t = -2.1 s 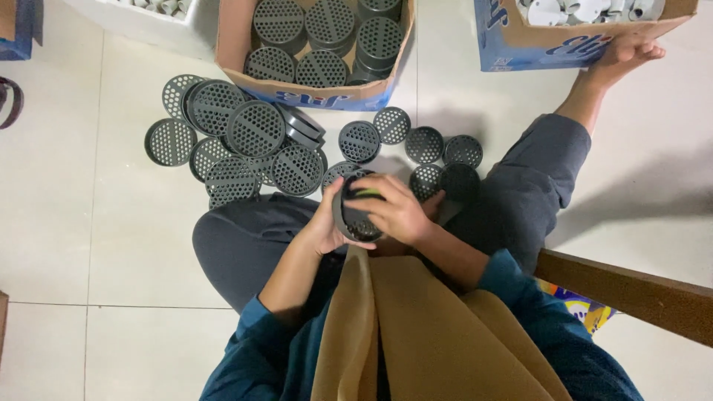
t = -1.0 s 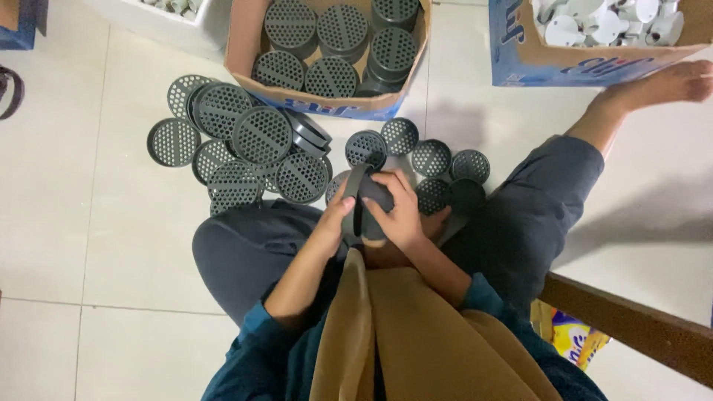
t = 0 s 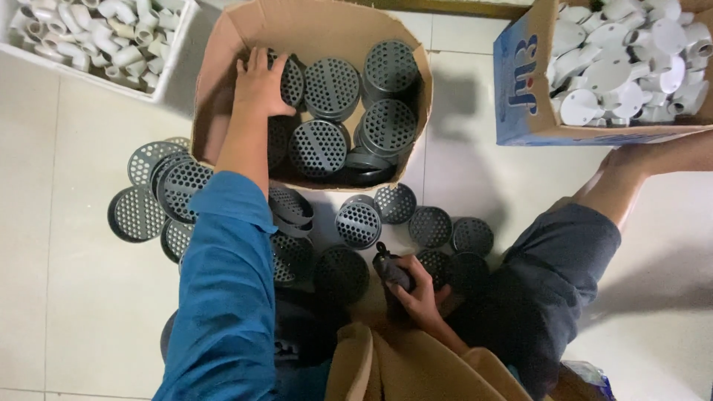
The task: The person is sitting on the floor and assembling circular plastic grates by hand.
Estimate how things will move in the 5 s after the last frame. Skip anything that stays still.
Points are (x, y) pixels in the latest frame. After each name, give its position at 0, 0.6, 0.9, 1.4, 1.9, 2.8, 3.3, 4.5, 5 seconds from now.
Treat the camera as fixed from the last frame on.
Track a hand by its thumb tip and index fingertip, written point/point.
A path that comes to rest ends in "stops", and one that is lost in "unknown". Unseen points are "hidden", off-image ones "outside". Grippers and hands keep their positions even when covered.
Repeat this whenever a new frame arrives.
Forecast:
dark gray cloth: (392, 273) (388, 275) (388, 275) (392, 284) (383, 322) (388, 343) (363, 304) (390, 346) (413, 296)
round gray plastic grate: (281, 80) (275, 76) (275, 74) (265, 92) stops
round gray plastic grate: (235, 238) (235, 238) (235, 238) (235, 238) (235, 228) (380, 366) (370, 367) (372, 342) (385, 344)
left hand: (294, 113)/(285, 51) (290, 107)/(285, 48) (288, 108)/(282, 47) (248, 186)/(239, 173) (268, 242)/(255, 245) (383, 386)/(379, 365) (371, 384)/(356, 396) (368, 359)/(357, 337) (380, 365)/(389, 342)
right hand: (391, 284)/(390, 268) (389, 284)/(388, 270) (387, 283)/(387, 269) (402, 278)/(390, 267) (382, 317)/(379, 291) (401, 356)/(394, 338) (382, 288)/(367, 294) (400, 290)/(356, 300) (415, 296)/(409, 285)

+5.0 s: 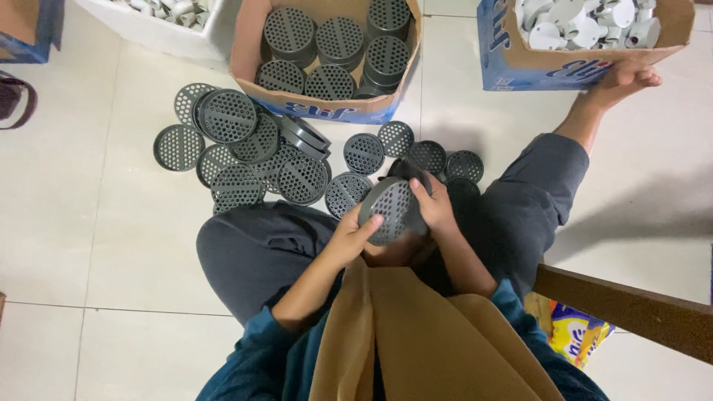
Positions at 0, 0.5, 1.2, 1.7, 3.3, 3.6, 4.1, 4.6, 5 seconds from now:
dark gray cloth: (410, 184) (400, 239) (401, 155) (400, 156) (401, 200) (390, 217) (372, 177) (360, 209) (381, 171)
round gray plastic grate: (387, 211) (381, 184) (382, 193) (382, 197) (392, 214) (365, 191) (360, 202) (342, 183) (363, 199)
left hand: (382, 216)/(389, 202) (397, 208)/(390, 185) (370, 201)/(388, 207) (368, 204)/(388, 194) (411, 252)/(378, 173) (377, 196)/(360, 166) (328, 171)/(382, 185) (323, 175)/(356, 172) (367, 197)/(365, 176)
right hand: (412, 179)/(407, 179) (402, 197)/(401, 207) (399, 184)/(411, 151) (402, 175)/(409, 144) (407, 191)/(391, 190) (382, 218)/(379, 195) (384, 202)/(368, 195) (369, 221)/(356, 200) (382, 186)/(375, 168)

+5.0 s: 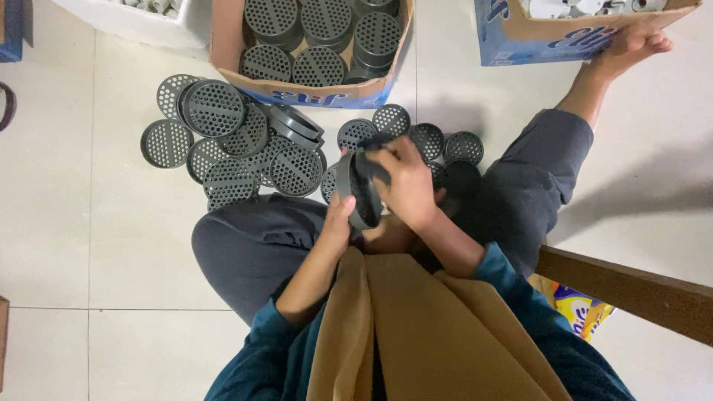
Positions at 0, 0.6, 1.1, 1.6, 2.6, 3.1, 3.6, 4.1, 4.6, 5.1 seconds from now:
dark gray cloth: (375, 162) (394, 193) (402, 174) (398, 178) (395, 176) (395, 183) (390, 195) (347, 205) (358, 174) (376, 181)
round gray plastic grate: (358, 192) (369, 176) (281, 37) (272, 63) (270, 57) (263, 59) stops
round gray plastic grate: (331, 184) (331, 184) (331, 184) (331, 184) (331, 184) (331, 184) (346, 182) (345, 216) (354, 186) (370, 209)
left hand: (361, 190)/(359, 167) (384, 201)/(366, 135) (287, 66)/(280, 5) (279, 92)/(283, 40) (276, 88)/(273, 29) (310, 124)/(309, 103) (355, 209)/(351, 157) (368, 219)/(356, 175) (350, 208)/(357, 193) (369, 235)/(376, 226)
right hand: (377, 177)/(369, 158) (382, 198)/(382, 182) (402, 177)/(405, 166) (397, 176)/(397, 168) (395, 176)/(395, 168) (389, 175)/(391, 167) (391, 187)/(389, 171) (351, 225)/(337, 209) (368, 180)/(361, 164) (384, 179)/(379, 174)

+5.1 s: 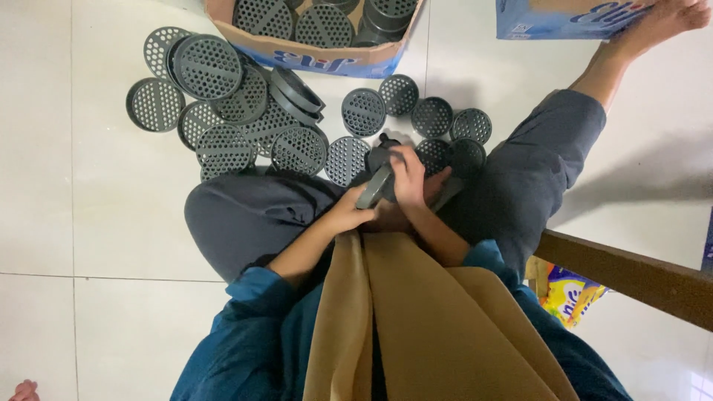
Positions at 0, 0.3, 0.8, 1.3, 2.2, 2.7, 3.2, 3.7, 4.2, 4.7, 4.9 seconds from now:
dark gray cloth: (382, 158) (359, 169) (385, 189) (402, 161) (401, 165) (388, 204) (372, 152) (365, 159) (389, 221) (393, 204) (367, 195)
round gray plastic grate: (374, 187) (360, 197) (368, 171) (385, 196) (368, 168) (353, 135) (358, 177) (355, 187) (368, 181) (366, 168) (352, 176)
left hand: (373, 213)/(381, 204) (365, 205)/(370, 203) (371, 191)/(374, 174) (384, 195)/(384, 177) (358, 176)/(352, 153) (348, 160)/(336, 165) (343, 177)/(357, 168) (345, 180)/(356, 179) (369, 191)/(348, 144) (384, 183)/(363, 141) (332, 143)/(363, 141)
right hand: (391, 157)/(386, 151) (357, 178)/(353, 169) (390, 146)/(366, 157) (392, 169)/(392, 144) (390, 147)/(397, 141) (377, 199)/(372, 183) (370, 173)/(371, 134) (366, 179)/(358, 153) (377, 176)/(364, 179) (380, 193)/(384, 167) (385, 200)/(360, 198)

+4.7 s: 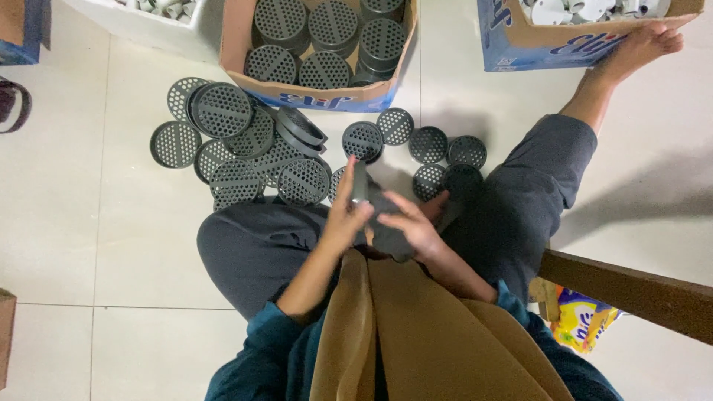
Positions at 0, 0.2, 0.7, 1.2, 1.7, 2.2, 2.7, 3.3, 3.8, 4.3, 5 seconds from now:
dark gray cloth: (388, 225) (362, 217) (354, 185) (372, 211) (390, 214) (413, 169) (408, 164) stops
round gray plastic grate: (359, 192) (346, 199) (355, 208) (364, 212) (342, 174) (334, 35) (333, 59) (330, 68) (331, 66) (327, 68) (323, 61)
left hand: (376, 204)/(356, 167) (326, 169)/(356, 167) (332, 182)/(356, 183) (351, 193)/(366, 168) (353, 177)/(337, 129) (346, 58)/(331, 4) (341, 87)/(331, 33) (331, 92)/(325, 38) (332, 75)/(325, 33) (310, 48)/(316, 41) (316, 31)/(320, 11)
right hand: (375, 215)/(379, 190) (379, 221)/(354, 219) (367, 205)/(347, 190) (366, 208)/(364, 188) (376, 213)/(376, 195) (414, 163)/(416, 157) (408, 156)/(407, 154) (406, 157)/(408, 155) (406, 159)/(407, 158) (405, 160)/(406, 158) (412, 158)/(410, 154)

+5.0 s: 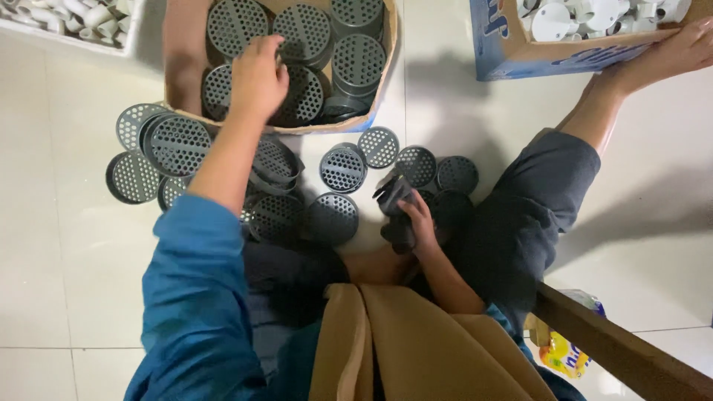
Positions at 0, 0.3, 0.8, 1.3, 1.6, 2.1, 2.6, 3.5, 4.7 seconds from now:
dark gray cloth: (396, 208) (397, 214) (384, 228) (352, 268) (369, 256) (376, 248) (368, 250) (369, 258) (387, 268)
round gray plastic grate: (332, 218) (332, 218) (334, 221) (349, 275) (364, 278) (361, 268) (358, 284) (352, 280) (352, 272)
left hand: (281, 71)/(284, 47) (333, 209)/(335, 200) (341, 250)/(329, 198) (369, 290)/(364, 249) (373, 312)/(364, 259) (358, 305)/(356, 252) (346, 274)/(351, 257) (341, 289)/(347, 276) (319, 276)/(330, 273)
right hand: (399, 203)/(397, 195) (397, 201)/(405, 187) (389, 223)/(388, 208) (360, 278)/(349, 261) (376, 255)/(365, 241) (385, 234)/(386, 226) (369, 253)/(371, 240) (365, 245)/(369, 237) (373, 272)/(390, 254)

